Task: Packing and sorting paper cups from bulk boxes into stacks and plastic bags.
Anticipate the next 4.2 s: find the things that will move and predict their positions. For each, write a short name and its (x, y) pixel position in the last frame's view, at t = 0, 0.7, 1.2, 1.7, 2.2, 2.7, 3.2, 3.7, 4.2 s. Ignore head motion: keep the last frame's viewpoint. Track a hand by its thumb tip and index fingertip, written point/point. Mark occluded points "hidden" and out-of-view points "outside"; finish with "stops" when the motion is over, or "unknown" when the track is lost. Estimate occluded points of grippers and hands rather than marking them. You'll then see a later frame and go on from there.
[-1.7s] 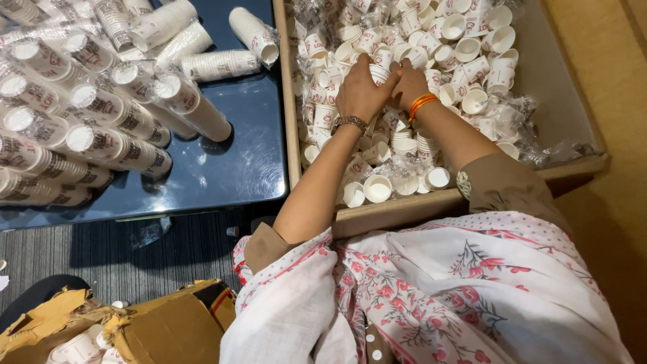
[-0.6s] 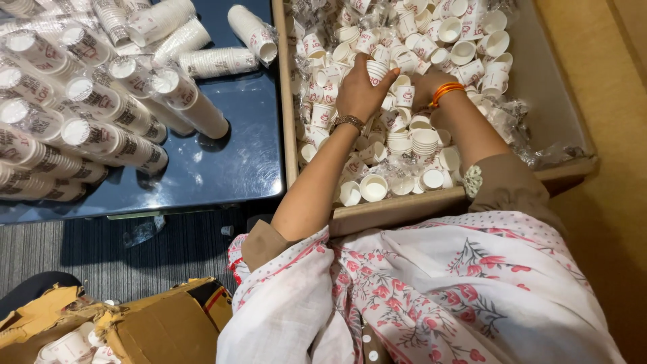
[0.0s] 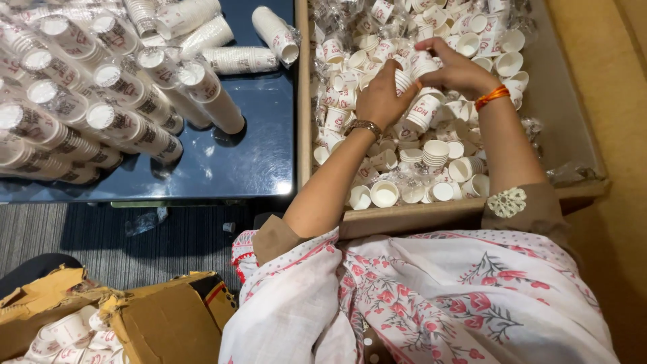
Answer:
stack of white paper cups: (401, 82) (408, 70) (411, 75) (402, 75) (406, 74) (405, 75) (421, 71) (404, 72) (404, 75)
white paper cup with red print: hidden (448, 82) (437, 87) (418, 116) hidden hidden hidden hidden hidden
white paper cup with red print: hidden hidden hidden hidden hidden hidden (449, 79) (437, 62) (412, 57)
left hand: (419, 87)/(396, 69) (413, 88)/(396, 51) (412, 94)/(404, 54) (410, 89)/(397, 56) (412, 89)/(398, 56) (411, 92)/(397, 57) (418, 96)/(417, 43) (414, 85)/(399, 47) (413, 95)/(395, 42)
right hand: (422, 87)/(420, 54) (432, 60)/(416, 50) (417, 62)/(411, 56) (407, 65)/(403, 67) (407, 110)/(410, 94) (416, 92)/(425, 78) (432, 40)/(432, 58) (431, 38)/(429, 45) (413, 58)/(410, 43)

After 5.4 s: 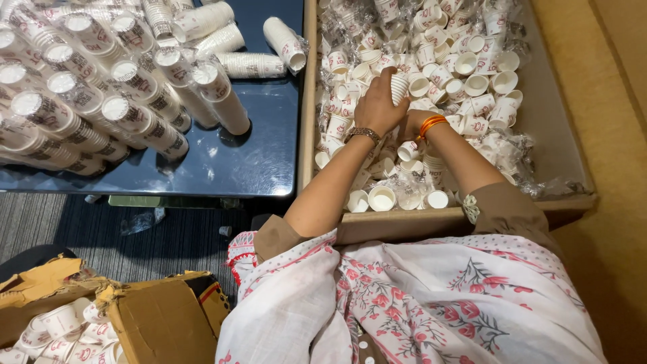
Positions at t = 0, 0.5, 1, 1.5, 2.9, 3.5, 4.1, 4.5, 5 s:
stack of white paper cups: (398, 88) (398, 86) (396, 86) (416, 99) (405, 90) (404, 93) (402, 86) stops
white paper cup with red print: hidden hidden hidden hidden hidden hidden (426, 91) (422, 103) (402, 81)
left hand: (408, 100)/(394, 68) (405, 100)/(393, 70) (403, 100)/(392, 68) (404, 118)/(422, 70) (418, 107)/(407, 73) (415, 108)/(404, 75) (405, 108)/(393, 62) (405, 107)/(403, 65) (405, 112)/(394, 64)
right hand: (398, 144)/(405, 137) (397, 142)/(406, 137) (405, 127)/(404, 116) (411, 95)/(408, 98) (385, 151)/(372, 118) (384, 154)/(375, 130) (425, 73)/(425, 83) (418, 82)/(417, 91) (400, 78)/(400, 74)

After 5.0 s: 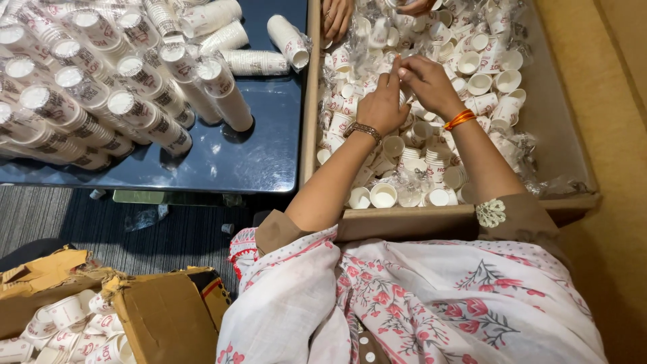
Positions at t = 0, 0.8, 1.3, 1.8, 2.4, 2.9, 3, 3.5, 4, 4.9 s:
stack of white paper cups: (406, 80) (406, 74) (403, 80) (408, 78) (394, 66) (402, 74) (406, 77) (417, 76) (421, 71) (391, 36)
white paper cup with red print: hidden hidden (427, 65) (413, 63) hidden hidden hidden hidden hidden hidden
white paper cup with red print: hidden hidden hidden hidden hidden (442, 53) (431, 49) (428, 53) hidden hidden
left hand: (407, 106)/(396, 57) (407, 100)/(394, 53) (399, 104)/(391, 61) (408, 100)/(400, 53) (403, 85)/(380, 49) (407, 95)/(388, 58) (410, 100)/(392, 61) (421, 102)/(405, 52) (428, 93)/(406, 51) (400, 73)/(380, 14)
right hand: (403, 71)/(402, 67) (397, 132)/(404, 110) (419, 80)/(427, 79) (418, 56)/(406, 67) (415, 122)/(424, 105) (429, 67)/(438, 58) (431, 49)/(438, 42) (430, 53)/(431, 43) (479, 40)/(480, 36) (514, 44)/(506, 35)

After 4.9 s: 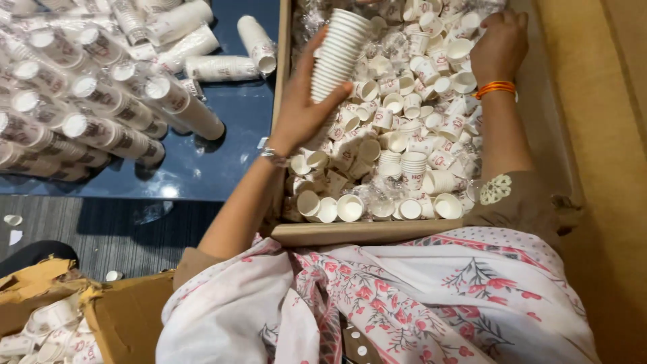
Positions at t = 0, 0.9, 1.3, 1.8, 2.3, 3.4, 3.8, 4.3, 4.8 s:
stack of white paper cups: (337, 56) (222, 140) stops
clear plastic sleeve bag: hidden (341, 61) (346, 72) (307, 102) (276, 150) (176, 118) (208, 117) (203, 118) (216, 133)
left hand: (352, 91)/(324, 34) (275, 137)/(275, 126) (353, 102)/(342, 61) (307, 76)/(314, 81) (263, 89)/(273, 108) (149, 140)/(172, 151) (169, 140)/(190, 157) (169, 140)/(191, 155) (166, 147)/(186, 155)
right hand: (491, 38)/(482, 30) (366, 56)/(353, 47) (354, 63)/(347, 50) (304, 108)/(304, 90) (277, 119)/(285, 114) (188, 109)/(192, 122) (216, 119)/(217, 104) (210, 121)/(214, 118) (200, 136)/(202, 132)

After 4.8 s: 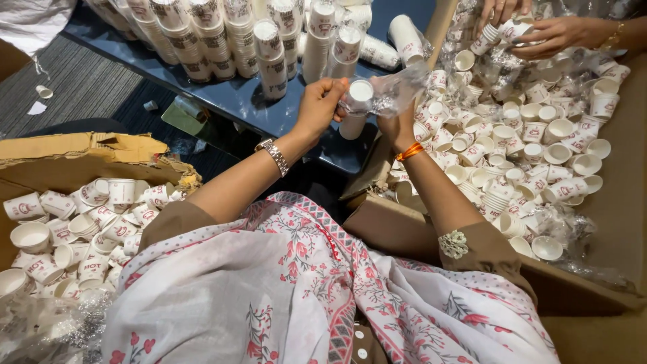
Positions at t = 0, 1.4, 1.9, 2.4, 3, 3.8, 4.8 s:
stack of white paper cups: (356, 109) (350, 119) (392, 112) (398, 111) (382, 141) (361, 161) (335, 143)
clear plastic sleeve bag: (386, 93) (358, 128) (408, 120) (411, 120) (385, 146) (362, 164) (333, 146)
left hand: (344, 80)/(347, 96) (327, 87)/(328, 92) (338, 73)/(352, 80) (361, 81)/(349, 85) (344, 70)/(338, 80) (360, 104)/(346, 103) (337, 77)/(338, 101)
right hand: (372, 88)/(372, 86) (353, 94)/(359, 108) (357, 89)/(357, 104) (366, 89)/(360, 102) (373, 81)/(364, 91) (359, 84)/(360, 93) (349, 94)/(353, 100)

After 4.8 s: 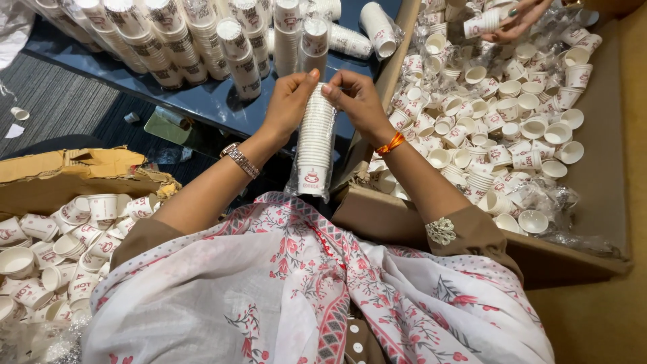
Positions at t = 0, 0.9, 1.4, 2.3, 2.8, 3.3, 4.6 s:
stack of white paper cups: (316, 140) (335, 97) (286, 61) (311, 48) stops
clear plastic sleeve bag: (315, 143) (335, 97) (286, 61) (311, 48) stops
left hand: (312, 71)/(316, 96) (333, 118)/(333, 86) (300, 99)/(278, 85) (492, 143)/(489, 132) (466, 158)/(464, 151) (464, 158)/(470, 149) (455, 162)/(463, 153)
right hand: (325, 88)/(330, 94) (340, 89)/(336, 86) (334, 123)/(329, 109) (455, 148)/(457, 136) (467, 158)/(463, 134) (469, 158)/(466, 132) (475, 159)/(477, 146)

